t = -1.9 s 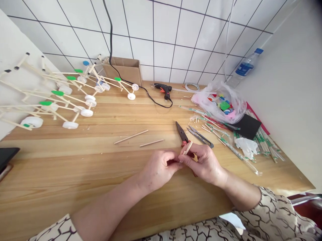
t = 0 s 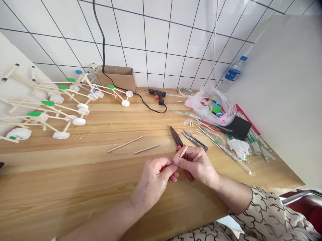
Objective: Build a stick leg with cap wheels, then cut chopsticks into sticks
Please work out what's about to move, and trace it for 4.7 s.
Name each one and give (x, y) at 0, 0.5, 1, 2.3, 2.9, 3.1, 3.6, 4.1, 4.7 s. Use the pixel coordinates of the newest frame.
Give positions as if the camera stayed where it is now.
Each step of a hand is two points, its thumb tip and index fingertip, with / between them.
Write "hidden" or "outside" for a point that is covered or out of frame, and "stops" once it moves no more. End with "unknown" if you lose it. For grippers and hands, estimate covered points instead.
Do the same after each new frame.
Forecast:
red-handled pliers: (180, 146) (180, 146) (181, 142) (173, 148) (173, 149) (173, 149) (174, 150) (175, 152) (172, 152)
short wooden stick: (183, 154) (165, 146) (159, 143) (159, 149) (159, 149) (159, 149) (159, 150) (161, 150) (159, 150)
short wooden stick: (181, 154) (163, 148) (157, 146) (157, 150) stops
left hand: (177, 165)/(180, 175) (166, 151)/(167, 160) (162, 147)/(161, 156) (163, 150)/(159, 160) (162, 151)/(160, 158) (162, 150)/(160, 157) (162, 152)/(160, 160) stops
right hand: (174, 159)/(179, 166) (175, 167)/(185, 160) (187, 153)/(189, 158) (188, 172)/(180, 166) (189, 172)/(182, 167) (187, 172)/(182, 168) (185, 173)/(180, 159) (187, 172)/(180, 163) (190, 175)/(186, 169)

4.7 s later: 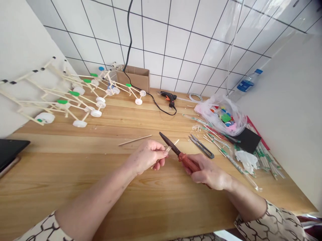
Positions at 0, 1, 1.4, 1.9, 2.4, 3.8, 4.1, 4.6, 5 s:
red-handled pliers: (180, 155) (185, 147) (182, 150) stops
metal thread snips: (202, 147) (202, 147) (202, 147) (201, 145) (200, 145) (188, 157) (189, 157) (198, 145) (201, 141)
short wooden stick: (168, 151) (171, 151) (176, 155) (180, 154) (175, 154) (180, 157) (180, 157) (181, 155) (172, 158)
short wooden stick: (166, 151) (169, 151) (172, 156) (173, 156) (170, 154) (174, 157) (174, 158) (175, 156) (167, 150)
left hand: (169, 154)/(166, 160) (175, 153)/(171, 160) (177, 159)/(174, 166) (178, 160)/(173, 168) (177, 155)/(174, 161) (179, 161)/(180, 167) (179, 162)/(179, 169) (179, 158)/(176, 168) (170, 159)/(165, 169)
right hand: (196, 180)/(193, 173) (186, 163)/(188, 163) (184, 165)/(185, 153) (201, 151)/(203, 147) (201, 150)/(202, 149) (191, 161)/(186, 164) (190, 161)/(186, 165) (198, 147)/(195, 154) (202, 144)/(201, 143)

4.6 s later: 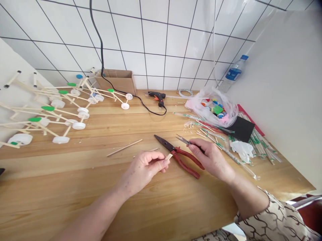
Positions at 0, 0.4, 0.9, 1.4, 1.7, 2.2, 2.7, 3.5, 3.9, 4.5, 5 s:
metal thread snips: (189, 143) (194, 138) (193, 139) (190, 137) stops
short wooden stick: (152, 150) (152, 150) (152, 150) (152, 150) (152, 150) (152, 154) (151, 157) (151, 158) (152, 160) (155, 161) (148, 158)
short wooden stick: (167, 159) (159, 164) (152, 164) (147, 165) (147, 165) (147, 165) (147, 165) (147, 165) (147, 165) (154, 166) (149, 160)
short wooden stick: (166, 159) (157, 153) (148, 147) (140, 141) (145, 148) (150, 154) (152, 158) (153, 160) stops
left hand: (170, 160)/(169, 171) (162, 162)/(157, 174) (154, 164)/(152, 170) (144, 144)/(141, 150) (146, 148)/(146, 152) (145, 155)/(145, 161) (142, 159)/(143, 165) (145, 158)/(145, 165) (147, 162)/(147, 166) (150, 164)/(149, 170) (141, 161)/(141, 166)
right hand: (189, 145)/(187, 153) (195, 140)/(195, 140) (193, 141)/(193, 137) (190, 144)/(188, 144) (190, 145)/(189, 148) (189, 146)/(189, 151) stops

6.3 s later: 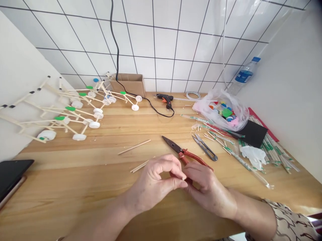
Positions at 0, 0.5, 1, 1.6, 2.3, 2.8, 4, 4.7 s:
long wooden stick: (134, 147) (137, 148) (167, 167) (179, 155) (179, 160) (178, 154) (187, 156) (194, 151)
short wooden stick: (183, 178) (187, 168) (183, 156) (187, 147) (185, 147) (184, 145) (182, 155) (186, 158)
left hand: (187, 179)/(186, 182) (141, 146)/(140, 148) (174, 151)/(168, 156) (178, 160)/(174, 165) (173, 161)/(170, 166) (161, 147)/(168, 153) (178, 165)/(177, 170) (178, 166)/(178, 173)
right hand: (180, 184)/(181, 183) (184, 173)/(189, 182) (180, 160)/(177, 159) (183, 143)/(185, 146) (186, 149)/(181, 148) (182, 150)/(180, 154) (179, 158)/(178, 159) (183, 156)/(183, 160)

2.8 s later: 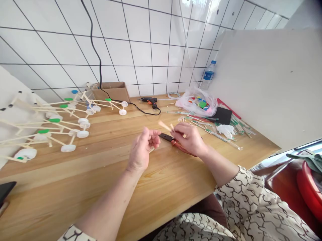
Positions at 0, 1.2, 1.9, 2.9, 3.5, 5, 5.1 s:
long wooden stick: (170, 130) (173, 130) (178, 129) (177, 130) (179, 132) (175, 137) (176, 136)
short wooden stick: (174, 129) (173, 136) (177, 137) (176, 136) (176, 137) (173, 143) (174, 142)
left hand: (156, 132)/(162, 137) (172, 144)/(172, 149) (172, 145)/(173, 150) (174, 149)/(175, 151) (172, 148)/(171, 154) (168, 141)/(169, 151) (172, 144)/(173, 153)
right hand: (173, 134)/(172, 138) (172, 137)/(171, 139) (174, 134)/(175, 139) (174, 134)/(175, 139) (175, 135)/(173, 140) (169, 141)/(170, 147) (170, 139)/(171, 146)

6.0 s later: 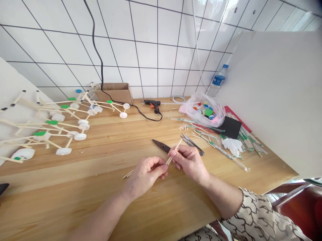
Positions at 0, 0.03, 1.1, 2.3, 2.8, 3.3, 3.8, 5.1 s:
red-handled pliers: (171, 151) (171, 151) (171, 151) (172, 152) (172, 144) (169, 144) (167, 152) (168, 154)
long wooden stick: (174, 152) (174, 152) (168, 161) (154, 152) (152, 151) (147, 150) (150, 155) (150, 157)
short wooden stick: (172, 157) (172, 156) (165, 165) (152, 157) (151, 155) (145, 156) (146, 160) (146, 161)
left hand: (169, 166)/(168, 176) (169, 166)/(169, 175) (172, 162)/(173, 163) (159, 153)/(159, 156) (157, 152)/(157, 154) (153, 150)/(152, 153) (155, 154)/(152, 159) (155, 158)/(152, 162)
right hand: (171, 151)/(170, 159) (171, 151)/(170, 159) (165, 156)/(166, 166) (173, 167)/(179, 160) (173, 154)/(176, 157) (178, 158)/(171, 154) (178, 170)/(170, 164) (179, 171)/(174, 167)

